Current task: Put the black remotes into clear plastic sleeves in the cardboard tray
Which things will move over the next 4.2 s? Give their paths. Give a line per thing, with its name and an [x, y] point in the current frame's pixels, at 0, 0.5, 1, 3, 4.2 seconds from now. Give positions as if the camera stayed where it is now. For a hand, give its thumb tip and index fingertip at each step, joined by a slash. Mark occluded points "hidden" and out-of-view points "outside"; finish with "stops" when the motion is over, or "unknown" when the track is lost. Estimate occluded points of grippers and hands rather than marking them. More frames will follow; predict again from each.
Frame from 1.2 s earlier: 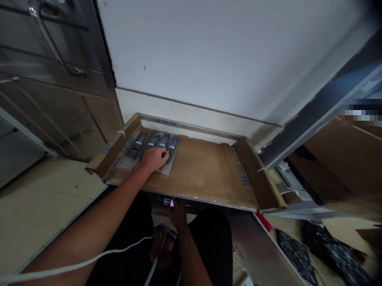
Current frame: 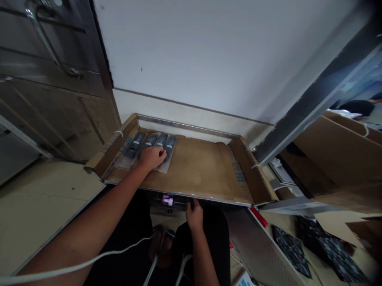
black remote control: [169, 149] [169, 149] [169, 149] [169, 149] [190, 158]
clear plastic sleeve: [168, 153] [168, 153] [168, 153] [168, 153] [189, 159]
left hand: [165, 151]/[162, 156] [165, 151]/[162, 155] [167, 152]/[163, 152] [165, 151]/[161, 155] [192, 163]/[188, 160]
right hand: [188, 202]/[187, 197] [178, 198]/[179, 196] [200, 192]/[198, 191] [219, 150]/[227, 152] [205, 157]/[201, 164]

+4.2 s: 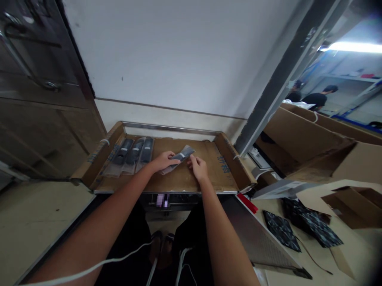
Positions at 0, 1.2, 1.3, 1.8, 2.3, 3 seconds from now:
black remote control: [180, 157] [177, 150] [177, 150] [176, 151] [171, 148] [171, 148]
clear plastic sleeve: [178, 159] [176, 153] [176, 153] [184, 128] [216, 156] [202, 149]
left hand: [181, 161]/[177, 159] [179, 163]/[177, 158] [179, 163]/[177, 159] [179, 162]/[176, 156] [175, 156]/[170, 152] [176, 156]/[171, 152]
right hand: [192, 155]/[190, 162] [186, 134]/[186, 138] [186, 134]/[186, 137] [204, 99]/[203, 105] [221, 133]/[220, 136] [191, 155]/[198, 149]

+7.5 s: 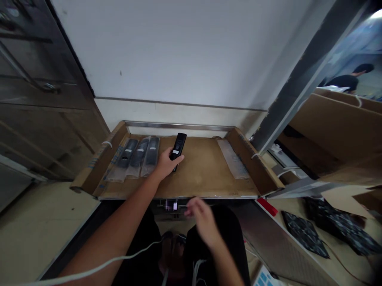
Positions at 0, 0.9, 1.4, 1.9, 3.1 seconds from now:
black remote control: [177, 149] [177, 151] [183, 153] [213, 158] [219, 160]
left hand: [183, 156]/[178, 153] [179, 149]/[176, 153] [181, 153]/[180, 155] stops
right hand: [194, 204]/[188, 209] [198, 209]/[198, 219] [175, 168]/[185, 150] [211, 167]/[219, 158] [207, 199]/[207, 200]

